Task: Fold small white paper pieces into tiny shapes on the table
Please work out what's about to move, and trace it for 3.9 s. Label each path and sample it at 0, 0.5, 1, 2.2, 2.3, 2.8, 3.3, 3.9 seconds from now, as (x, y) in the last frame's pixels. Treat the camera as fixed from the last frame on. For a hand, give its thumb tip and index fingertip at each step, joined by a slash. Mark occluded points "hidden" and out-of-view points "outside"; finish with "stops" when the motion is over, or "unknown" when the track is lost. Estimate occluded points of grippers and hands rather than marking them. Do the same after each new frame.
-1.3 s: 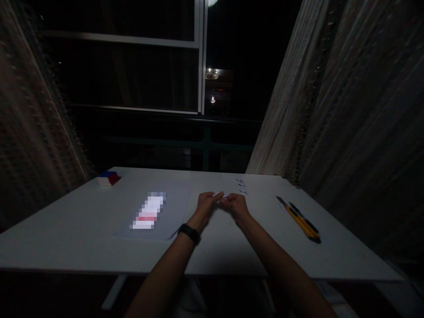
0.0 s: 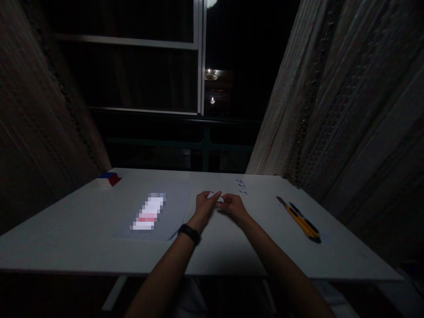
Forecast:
small white folded paper: (217, 198) (218, 198) (221, 196) (223, 197) (223, 197) (225, 199) stops
right hand: (217, 205)/(222, 202) (217, 201)/(220, 205) (224, 194)/(224, 199) (227, 193)/(226, 194) (227, 193)/(226, 194) (226, 193)/(227, 197) (226, 193)/(227, 194) (228, 193)/(231, 191)

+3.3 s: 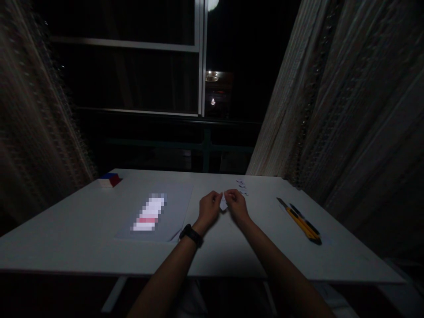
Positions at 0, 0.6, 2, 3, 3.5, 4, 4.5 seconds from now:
left hand: (223, 195)/(222, 202) (225, 197)/(223, 204) (217, 192)/(216, 196) stops
right hand: (225, 194)/(226, 195) (228, 194)/(231, 193) (225, 201)/(220, 196) (220, 200)/(219, 202) (221, 202)/(217, 202) (226, 200)/(221, 199) (223, 202)/(222, 196)

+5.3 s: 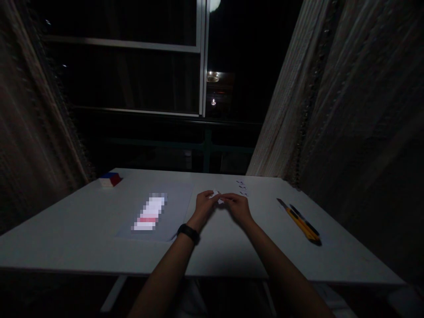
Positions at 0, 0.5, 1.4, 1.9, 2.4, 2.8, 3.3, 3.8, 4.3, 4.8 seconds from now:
small white folded paper: (217, 196) (218, 197) (219, 199) (222, 203) (221, 200) (223, 201) (224, 202) (224, 201) (223, 201) (220, 202)
left hand: (222, 194)/(217, 194) (222, 196)/(216, 196) (222, 196)/(217, 197) (221, 200)/(218, 201) (221, 196)/(219, 198) (222, 197)/(221, 197) (225, 201)/(225, 200) (224, 200)/(224, 200) (225, 200)/(222, 199) (221, 197)/(219, 197)

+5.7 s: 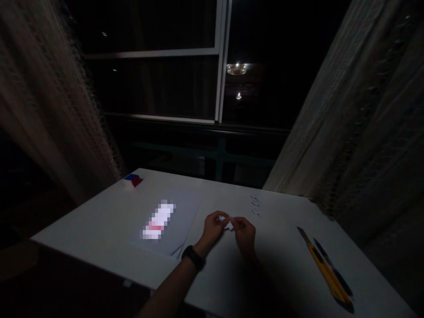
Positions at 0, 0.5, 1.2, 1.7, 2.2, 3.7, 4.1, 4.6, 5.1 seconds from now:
left hand: (230, 219)/(229, 218) (233, 222)/(232, 218) (238, 224)/(235, 223) (235, 222)/(234, 225) (234, 221)/(232, 223) (234, 224)/(231, 225) (234, 222)/(232, 224) (232, 222)/(230, 226) (231, 219)/(232, 225)

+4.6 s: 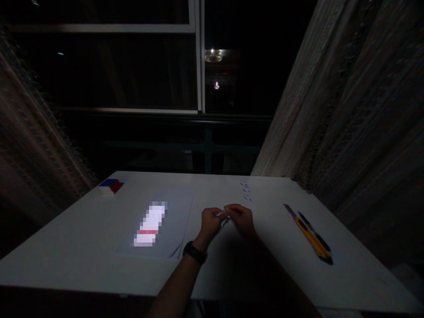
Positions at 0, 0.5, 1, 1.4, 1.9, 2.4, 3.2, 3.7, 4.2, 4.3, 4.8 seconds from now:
right hand: (228, 209)/(226, 209) (231, 206)/(231, 209) (228, 208)/(230, 208) (231, 209)/(234, 206) (231, 208)/(230, 210) (231, 212)/(231, 212) (230, 210)/(230, 213) (229, 210)/(228, 214) (228, 209)/(228, 210) (227, 210)/(227, 212) (222, 215)/(224, 218)

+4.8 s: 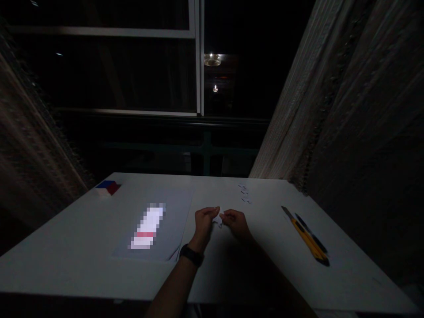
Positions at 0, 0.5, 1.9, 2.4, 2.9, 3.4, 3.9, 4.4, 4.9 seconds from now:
small white folded paper: (218, 219) (220, 216) (224, 214) (221, 209) stops
right hand: (220, 215)/(222, 219) (223, 212)/(224, 219) (228, 207)/(230, 206) (227, 209)/(230, 207) (225, 211)/(228, 210) (226, 212)/(226, 213) (228, 212)/(225, 212) (230, 217)/(222, 215) (229, 216)/(222, 214)

